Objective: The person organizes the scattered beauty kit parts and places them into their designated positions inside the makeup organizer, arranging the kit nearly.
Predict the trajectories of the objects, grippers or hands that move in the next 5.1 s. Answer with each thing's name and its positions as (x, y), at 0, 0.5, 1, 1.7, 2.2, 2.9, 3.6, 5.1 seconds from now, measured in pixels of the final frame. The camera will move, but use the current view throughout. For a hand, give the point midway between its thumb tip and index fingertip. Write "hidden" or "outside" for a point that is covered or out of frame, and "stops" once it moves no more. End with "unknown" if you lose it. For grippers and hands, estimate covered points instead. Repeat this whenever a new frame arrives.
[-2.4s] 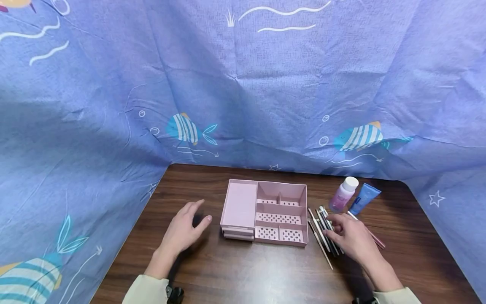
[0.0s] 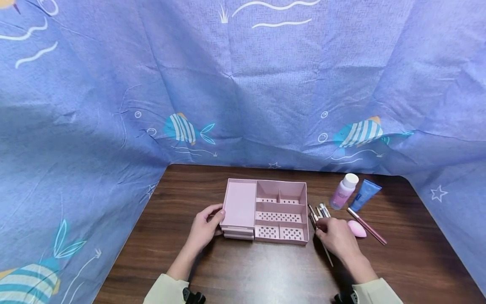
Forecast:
slim beige makeup brush with silver ferrule: (321, 241) (324, 235) (327, 228) (309, 216) (293, 209) (274, 202) (257, 196) (254, 203)
right hand: (319, 230) (322, 224) (325, 216) (309, 205) (295, 197) (274, 192) (259, 187) (252, 191)

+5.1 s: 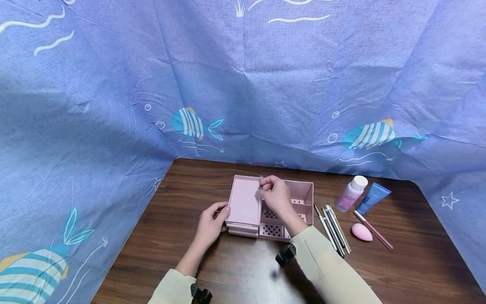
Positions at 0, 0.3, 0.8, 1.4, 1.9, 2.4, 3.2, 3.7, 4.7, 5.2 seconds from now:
right hand: (259, 189) (259, 189) (258, 191) (265, 194) (283, 197) (298, 202) (320, 206) (324, 215) (324, 223) (323, 224)

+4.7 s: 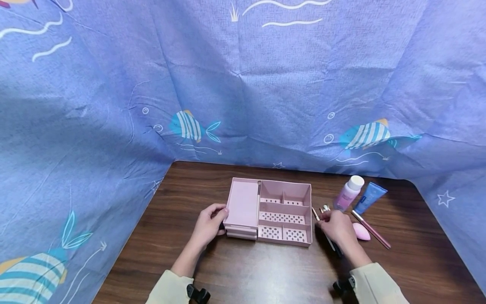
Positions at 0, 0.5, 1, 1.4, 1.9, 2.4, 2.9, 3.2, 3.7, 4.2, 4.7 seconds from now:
white-handled makeup brush: (323, 229) (324, 229) (323, 225) (321, 223) (322, 221) (322, 214) (314, 204) (305, 199) (286, 195) (268, 196) (258, 197)
right hand: (322, 223) (320, 224) (320, 219) (321, 216) (323, 214) (322, 207) (315, 196) (307, 191) (288, 186) (269, 188) (259, 189)

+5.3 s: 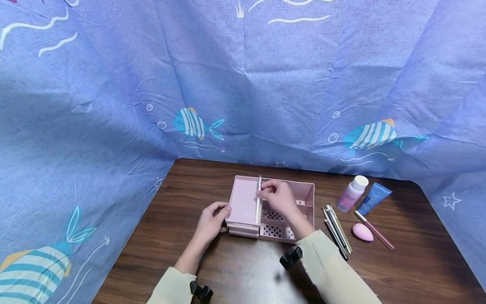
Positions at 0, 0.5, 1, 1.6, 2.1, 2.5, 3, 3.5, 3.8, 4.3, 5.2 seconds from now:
right hand: (259, 192) (258, 194) (261, 195) (283, 198) (303, 202) (313, 203) (322, 211) (329, 222) (329, 227) stops

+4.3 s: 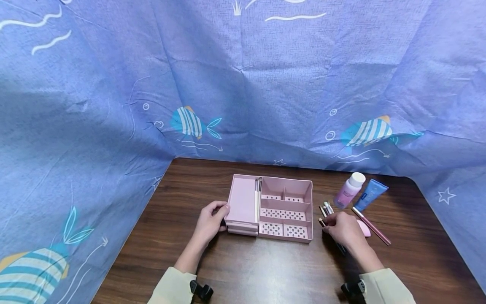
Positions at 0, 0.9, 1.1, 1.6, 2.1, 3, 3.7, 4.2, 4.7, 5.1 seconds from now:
thick black-handled makeup brush: (332, 236) (331, 234) (330, 232) (331, 228) (327, 219) (302, 204) (276, 196) (261, 193) (251, 199) (252, 201)
right hand: (326, 228) (325, 224) (326, 222) (328, 214) (325, 207) (303, 190) (277, 183) (263, 180) (253, 187) (252, 189)

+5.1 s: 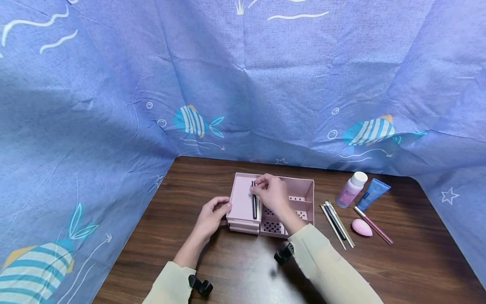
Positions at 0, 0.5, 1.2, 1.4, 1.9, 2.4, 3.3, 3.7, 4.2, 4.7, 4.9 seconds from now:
right hand: (254, 187) (255, 188) (259, 189) (261, 191) (280, 196) (309, 199) (330, 217) stops

